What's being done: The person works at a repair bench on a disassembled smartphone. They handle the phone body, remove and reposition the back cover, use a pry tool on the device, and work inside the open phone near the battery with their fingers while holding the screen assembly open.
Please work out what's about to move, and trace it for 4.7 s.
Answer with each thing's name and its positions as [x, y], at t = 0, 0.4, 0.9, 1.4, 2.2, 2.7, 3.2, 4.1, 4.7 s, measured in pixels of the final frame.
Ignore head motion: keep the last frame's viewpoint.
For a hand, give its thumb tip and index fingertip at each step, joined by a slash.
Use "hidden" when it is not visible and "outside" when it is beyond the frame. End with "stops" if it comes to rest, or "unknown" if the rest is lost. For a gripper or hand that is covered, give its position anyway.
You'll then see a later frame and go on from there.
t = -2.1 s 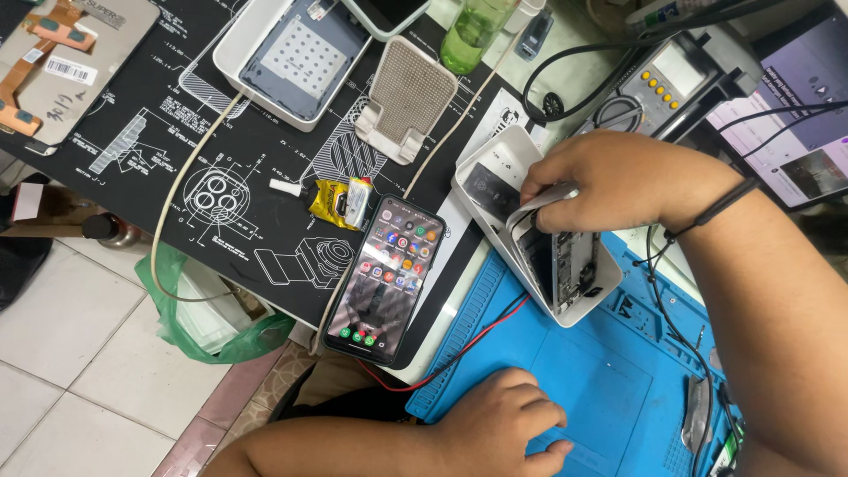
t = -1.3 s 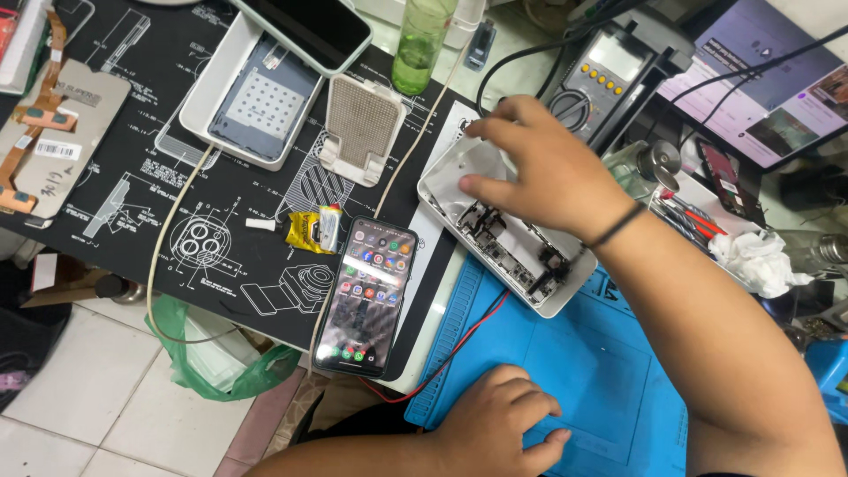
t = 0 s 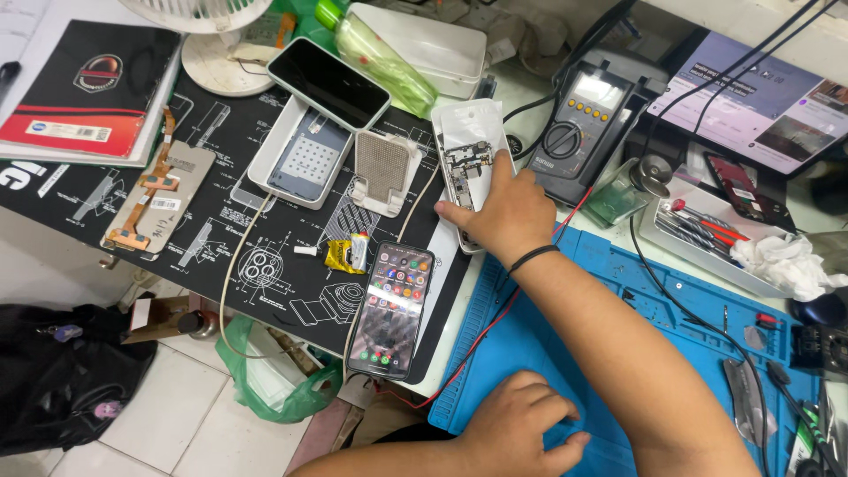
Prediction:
disassembled phone chassis: [470, 179] [473, 199] stops
green flip-top bottle: [378, 60] [380, 65] [394, 39] [331, 292] [145, 166] [145, 155] [248, 202] hidden hidden
white iPhone: [329, 83] [329, 83] [329, 83] [329, 83] [324, 92] [327, 76] [413, 243] [535, 419] [542, 414]
pale blue phone case: [329, 86] [329, 86] [329, 86] [329, 86] [324, 93] [327, 78] [411, 244] [535, 419] [545, 414]
thin silver metal sheet: [746, 400] [746, 400] [746, 400] [746, 400] [746, 400] [746, 400] [746, 400] [746, 400] [768, 409]
left hand: [580, 444]/[568, 425] [580, 435]/[568, 423] [564, 433]/[557, 399] [349, 334]/[266, 228] [191, 159]/[100, 109] [213, 157]/[77, 108] unknown
right hand: [442, 213]/[504, 159] [404, 105]/[414, 67] [396, 87]/[403, 28] [386, 343]/[346, 271] [323, 115]/[354, 57] [323, 123]/[349, 47] [457, 326]/[480, 200] outside/[569, 431] [694, 432]/[714, 426]

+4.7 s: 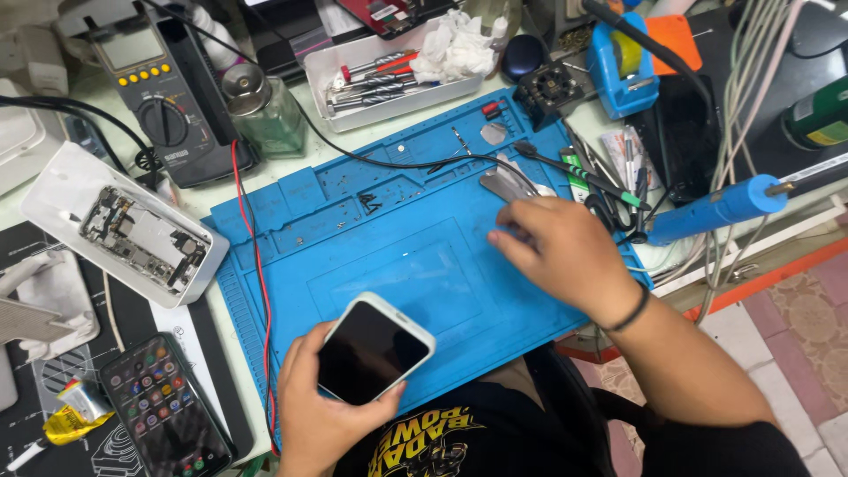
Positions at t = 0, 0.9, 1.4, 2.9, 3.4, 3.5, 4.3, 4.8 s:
thin silver metal sheet: [511, 183] [548, 159] [530, 105] [363, 116] stops
left hand: [394, 383]/[340, 322] [394, 386]/[335, 325] [394, 385]/[333, 324] [400, 379]/[341, 318] [395, 381]/[331, 315] [393, 382]/[330, 315] [380, 382]/[325, 327] [372, 388]/[331, 330]
right hand: [491, 247]/[500, 228] [566, 166]/[566, 153] [557, 106]/[561, 69] [383, 117]/[390, 104] [425, 370]/[396, 309] [424, 374]/[402, 315] [421, 370]/[404, 326] [424, 380]/[400, 344]

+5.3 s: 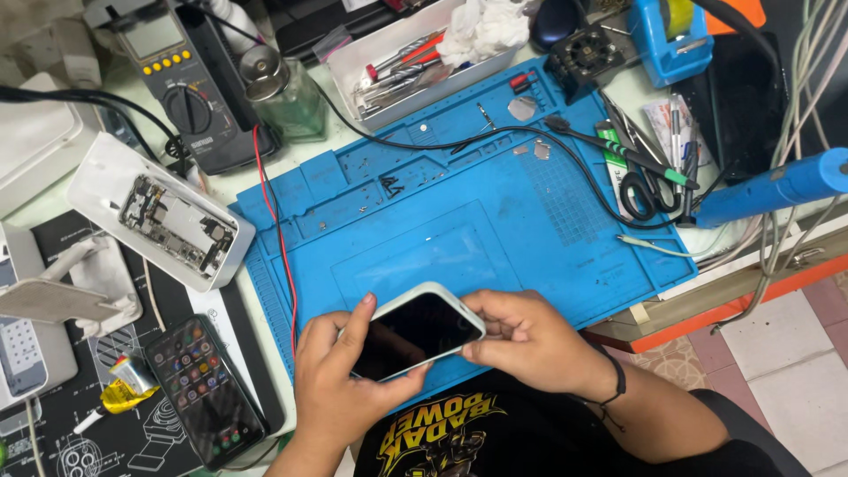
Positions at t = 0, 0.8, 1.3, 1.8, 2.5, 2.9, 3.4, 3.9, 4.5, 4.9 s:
white iPhone: [413, 333] [400, 297] [395, 307] [392, 308] [385, 306] [382, 305] [373, 297] [464, 324] [426, 324] [260, 332]
pale blue phone case: [415, 331] [401, 296] [397, 302] [394, 302] [387, 298] [384, 298] [379, 282] [493, 312] [489, 322] [410, 223]
left hand: [415, 364]/[370, 294] [381, 278]/[378, 268] [366, 265]/[378, 280] [365, 269]/[374, 284] [349, 273]/[359, 291] [345, 277]/[355, 291] [371, 289]/[335, 257] [488, 377]/[463, 267] [446, 366]/[426, 271] [190, 344]/[260, 251]
right hand: [468, 354]/[447, 323] [437, 303]/[433, 262] [432, 324]/[423, 282] [430, 329]/[422, 295] [422, 311]/[413, 295] [419, 301]/[408, 295] [425, 294]/[418, 291] [506, 328]/[475, 263] [488, 287]/[487, 279] [459, 181]/[457, 174]

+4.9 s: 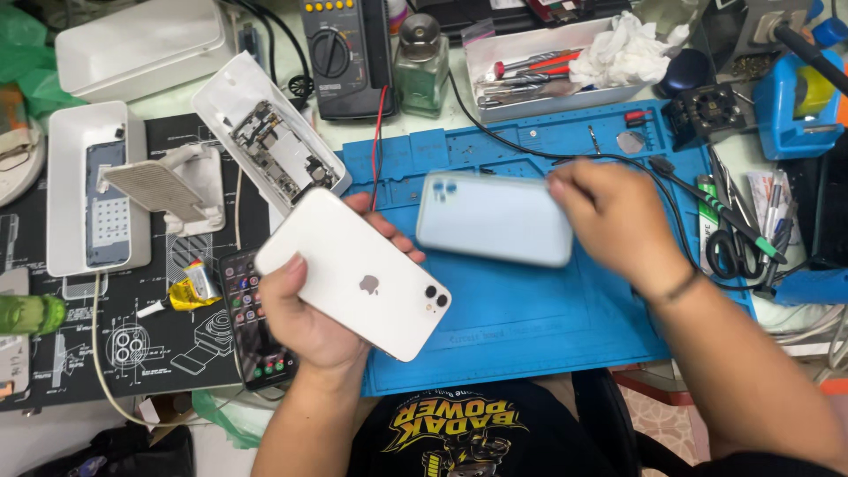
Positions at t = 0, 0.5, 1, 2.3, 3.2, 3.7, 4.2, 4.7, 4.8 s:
white iPhone: [354, 274] [381, 293] [511, 319] [404, 307] [415, 310] stops
pale blue phone case: [494, 219] [445, 169] stops
thin silver metal sheet: [523, 90] [523, 90] [523, 90] [523, 90] [523, 90] [511, 90] [500, 90] [491, 90] [490, 90]
left hand: [299, 264]/[368, 201] [340, 261]/[380, 220] [508, 307]/[505, 252] [411, 308]/[431, 287] [424, 309]/[446, 285] [423, 308]/[446, 284] [425, 308]/[451, 287] stops
right hand: [554, 192]/[552, 185] [475, 214]/[496, 210] [515, 309]/[490, 297] [561, 82]/[552, 70] outside [509, 76]/[505, 71] [532, 94]/[523, 94] [505, 118]/[499, 110] [513, 118]/[505, 101]

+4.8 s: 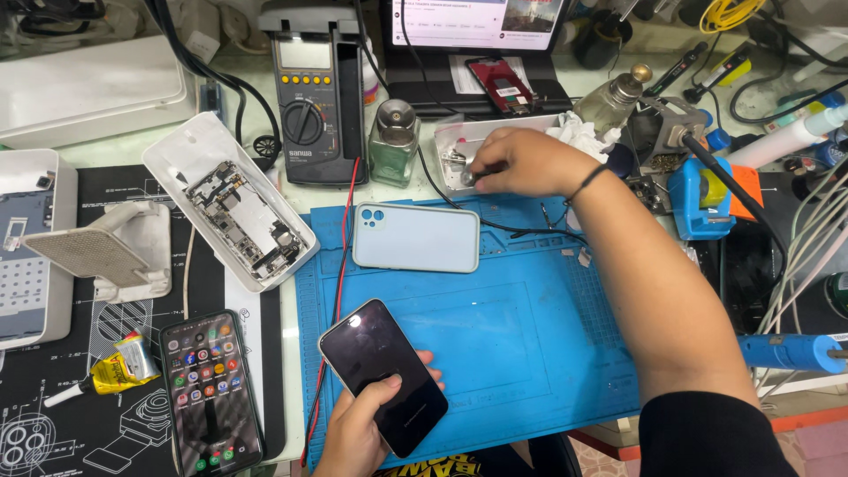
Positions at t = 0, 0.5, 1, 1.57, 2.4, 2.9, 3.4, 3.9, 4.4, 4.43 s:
white iPhone: [383, 378] [351, 362] [323, 345] [322, 355] [327, 352] [331, 350] [335, 346] [342, 346] [330, 345] [330, 345]
thin silver metal sheet: [458, 166] [499, 162] stops
silver precision screwdriver: [488, 170] [576, 266] [509, 399] [502, 409] [508, 398] [510, 395] [511, 388] [506, 386] [491, 403] [491, 404]
left hand: [393, 378]/[421, 356] [356, 361]/[391, 322] [331, 344]/[349, 292] [340, 364]/[347, 301] [348, 365]/[363, 308] [355, 361]/[363, 302] [361, 357]/[363, 300] [366, 354]/[368, 301] [353, 350]/[351, 296] [352, 351]/[350, 296]
right hand: [477, 191]/[470, 174] [600, 278]/[598, 264] [531, 415]/[545, 389] [527, 425]/[544, 402] [527, 420]/[555, 375] [530, 416]/[549, 369] [536, 402]/[543, 363] [521, 396]/[524, 369] [510, 421]/[519, 391] [509, 422]/[518, 391]

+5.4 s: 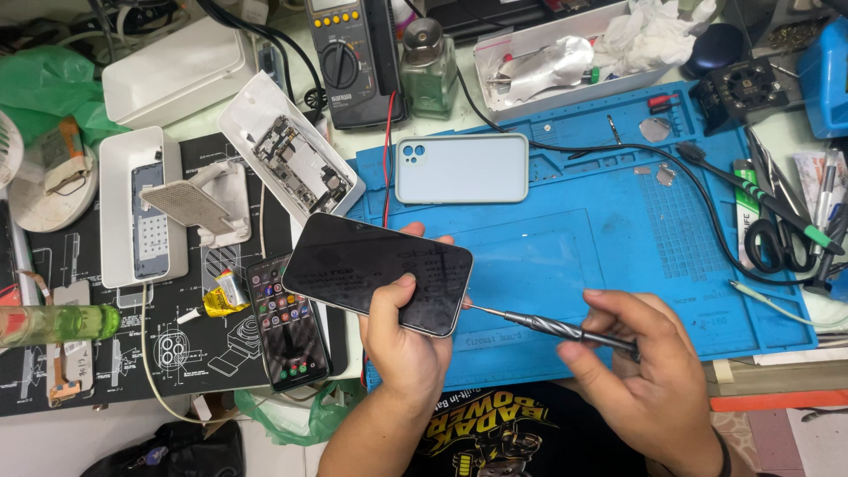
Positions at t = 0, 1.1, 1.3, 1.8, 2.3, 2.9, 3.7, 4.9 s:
white iPhone: [378, 274] [380, 272] [383, 271] [388, 269] [406, 271] [422, 282] stops
silver precision screwdriver: [556, 327] [553, 315] [554, 317] [559, 314] [599, 259] [605, 272] stops
left hand: [403, 282]/[404, 232] [406, 279]/[398, 231] [409, 279]/[403, 230] [415, 273]/[403, 228] [438, 280]/[428, 252] [451, 297]/[440, 266] stops
right hand: [579, 346]/[598, 294] [586, 322]/[585, 277] [587, 323]/[581, 281] [577, 329]/[574, 302] [603, 276]/[608, 259] [508, 294]/[509, 268] [590, 185]/[591, 154] [528, 301]/[528, 262]

